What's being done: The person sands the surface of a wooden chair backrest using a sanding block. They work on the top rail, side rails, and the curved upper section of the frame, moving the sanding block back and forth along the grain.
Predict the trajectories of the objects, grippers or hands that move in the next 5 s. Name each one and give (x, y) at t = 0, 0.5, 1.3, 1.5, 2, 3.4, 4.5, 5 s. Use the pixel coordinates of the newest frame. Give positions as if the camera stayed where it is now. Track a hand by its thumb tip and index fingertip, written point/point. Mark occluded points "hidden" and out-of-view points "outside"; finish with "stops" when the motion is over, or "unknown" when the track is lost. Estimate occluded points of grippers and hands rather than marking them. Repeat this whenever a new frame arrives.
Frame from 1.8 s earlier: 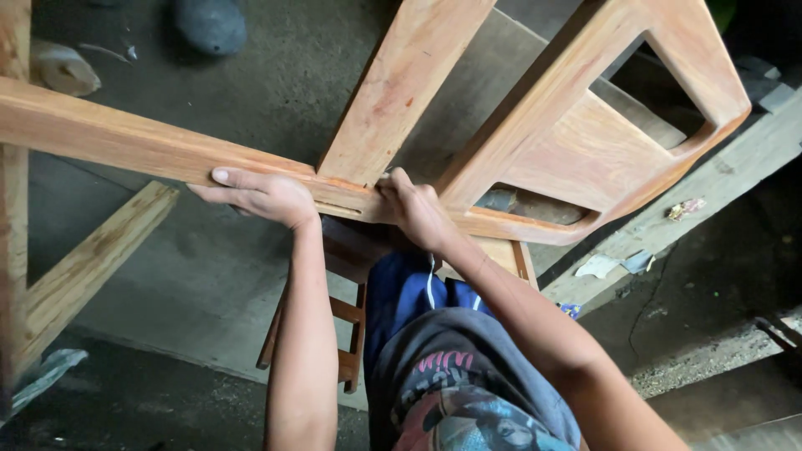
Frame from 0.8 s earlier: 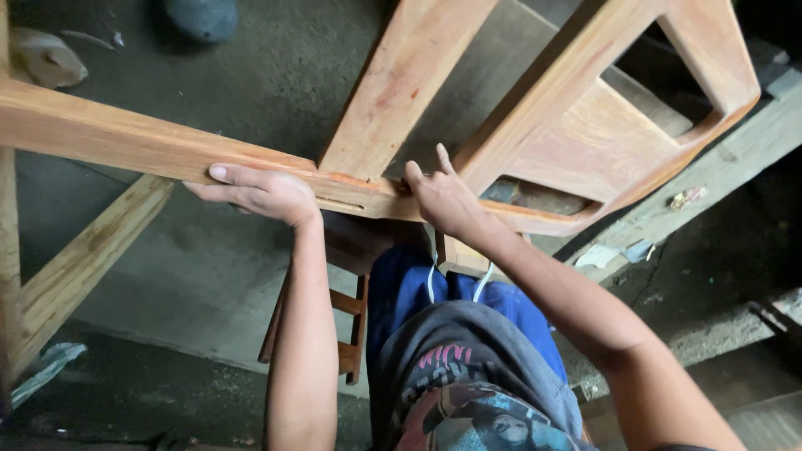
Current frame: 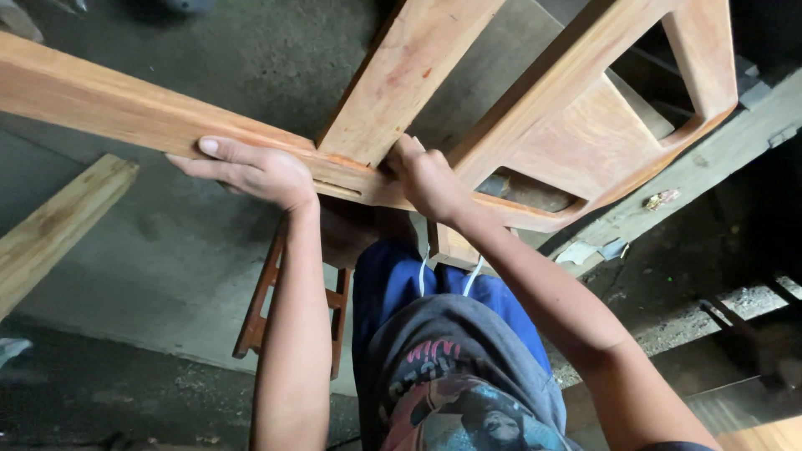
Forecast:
wooden chair backrest frame: (541, 85) (523, 94) (495, 104) (519, 100) (538, 102) (557, 90) (557, 64) (468, 52)
small folded sandpaper pad: (391, 160) (335, 110) (273, 126) (259, 129) hidden (560, 229) (567, 219) (570, 214)
left hand: (194, 138)/(168, 145) (191, 143)/(173, 151) (237, 139)/(199, 141) (195, 134)/(182, 141) (191, 144)/(171, 154) (575, 90)/(539, 75) (583, 55)/(523, 61) (491, 37)/(458, 36)
right hand: (402, 167)/(403, 161) (339, 142)/(337, 126) (242, 154)/(244, 135) (260, 152)/(253, 134) (257, 144)/(264, 122) (556, 228)/(553, 229) (570, 225)/(564, 224) (575, 224)/(574, 219)

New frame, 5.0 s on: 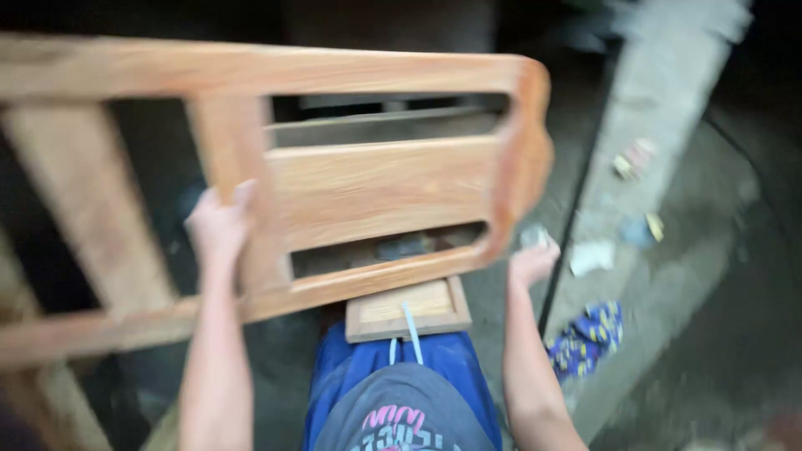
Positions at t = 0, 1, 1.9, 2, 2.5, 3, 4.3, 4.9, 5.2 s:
wooden chair backrest frame: (244, 200) (344, 151) (345, 143) (345, 142) (344, 137) (338, 133) (351, 140) (353, 137) (346, 135)
small folded sandpaper pad: (534, 237) (563, 139) (558, 127) (554, 178) (552, 183) (546, 194) (561, 158) (567, 101) (575, 109)
left hand: (250, 185)/(236, 195) (516, 131)/(491, 131) (518, 125)/(493, 127) (518, 126)/(494, 129) (516, 118)/(495, 128) stops
right hand: (544, 244)/(543, 239) (558, 163)/(550, 142) (555, 154)/(546, 132) (550, 191)/(540, 171) (549, 194)/(540, 174) (540, 206)/(535, 188) (554, 169)/(547, 155) (560, 117)/(560, 102) (562, 125)/(567, 110)

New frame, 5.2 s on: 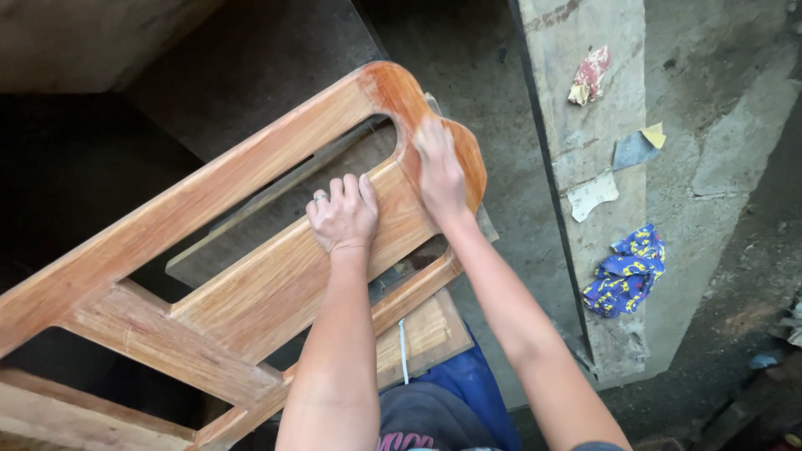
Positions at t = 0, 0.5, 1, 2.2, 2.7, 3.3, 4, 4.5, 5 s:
wooden chair backrest frame: (178, 341) (176, 360) (168, 354) (190, 359) (194, 358) (212, 346) (212, 346) (213, 343) (223, 345)
small folded sandpaper pad: (429, 128) (441, 175) (430, 167) (411, 94) (442, 134) (456, 189) (463, 218) (461, 226) (444, 223)
left hand: (365, 176)/(354, 193) (364, 182)/(351, 199) (362, 178)/(350, 197) (389, 185)/(362, 196) (382, 183)/(362, 196) stops
right hand: (425, 151)/(421, 134) (434, 184)/(431, 176) (421, 173)/(418, 166) (400, 116)/(398, 95) (430, 152)/(428, 141) (445, 202)/(440, 191) (446, 222)/(444, 212) (445, 233)/(442, 222) (440, 232)/(434, 224)

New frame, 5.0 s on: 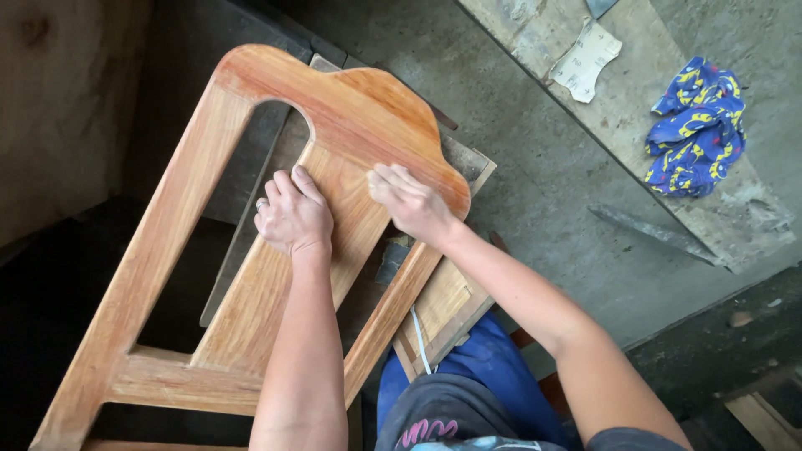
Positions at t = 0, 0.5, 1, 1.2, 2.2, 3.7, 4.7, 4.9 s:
wooden chair backrest frame: (200, 381) (199, 376) (190, 379) (192, 383) (183, 377) (194, 375) (184, 373) (181, 370)
small folded sandpaper pad: (380, 179) (405, 175) (426, 165) (347, 93) (398, 155) (366, 121) (406, 145) (329, 87)
right hand: (380, 191)/(368, 185) (403, 185)/(393, 176) (416, 176)/(413, 159) (347, 112)/(343, 93) (387, 164)/(381, 152) (360, 134)/(354, 125) (397, 157)/(384, 149) (330, 110)/(320, 100)

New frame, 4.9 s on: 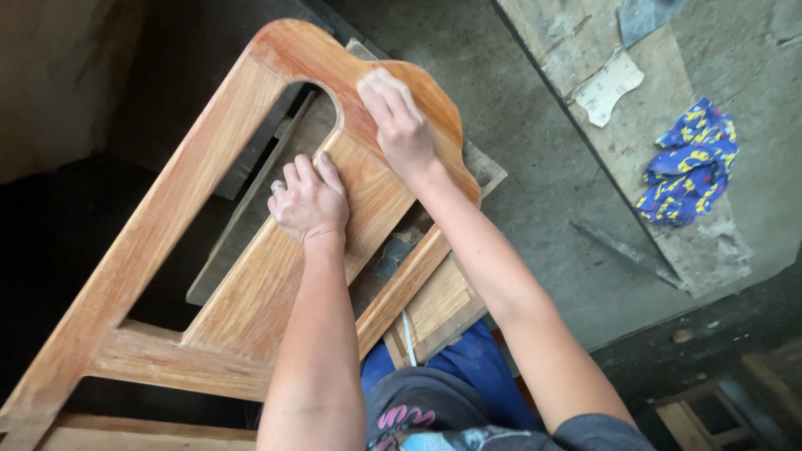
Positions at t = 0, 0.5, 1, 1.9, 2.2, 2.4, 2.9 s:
small folded sandpaper pad: (375, 83) (385, 73) (401, 92) (455, 142) (398, 67) (457, 132) (462, 133)
right hand: (371, 106)/(363, 95) (394, 93)/(373, 83) (405, 103)/(389, 94) (452, 145)/(435, 139) (401, 83)/(380, 76) (450, 136)/(434, 129) (453, 138)/(440, 130)

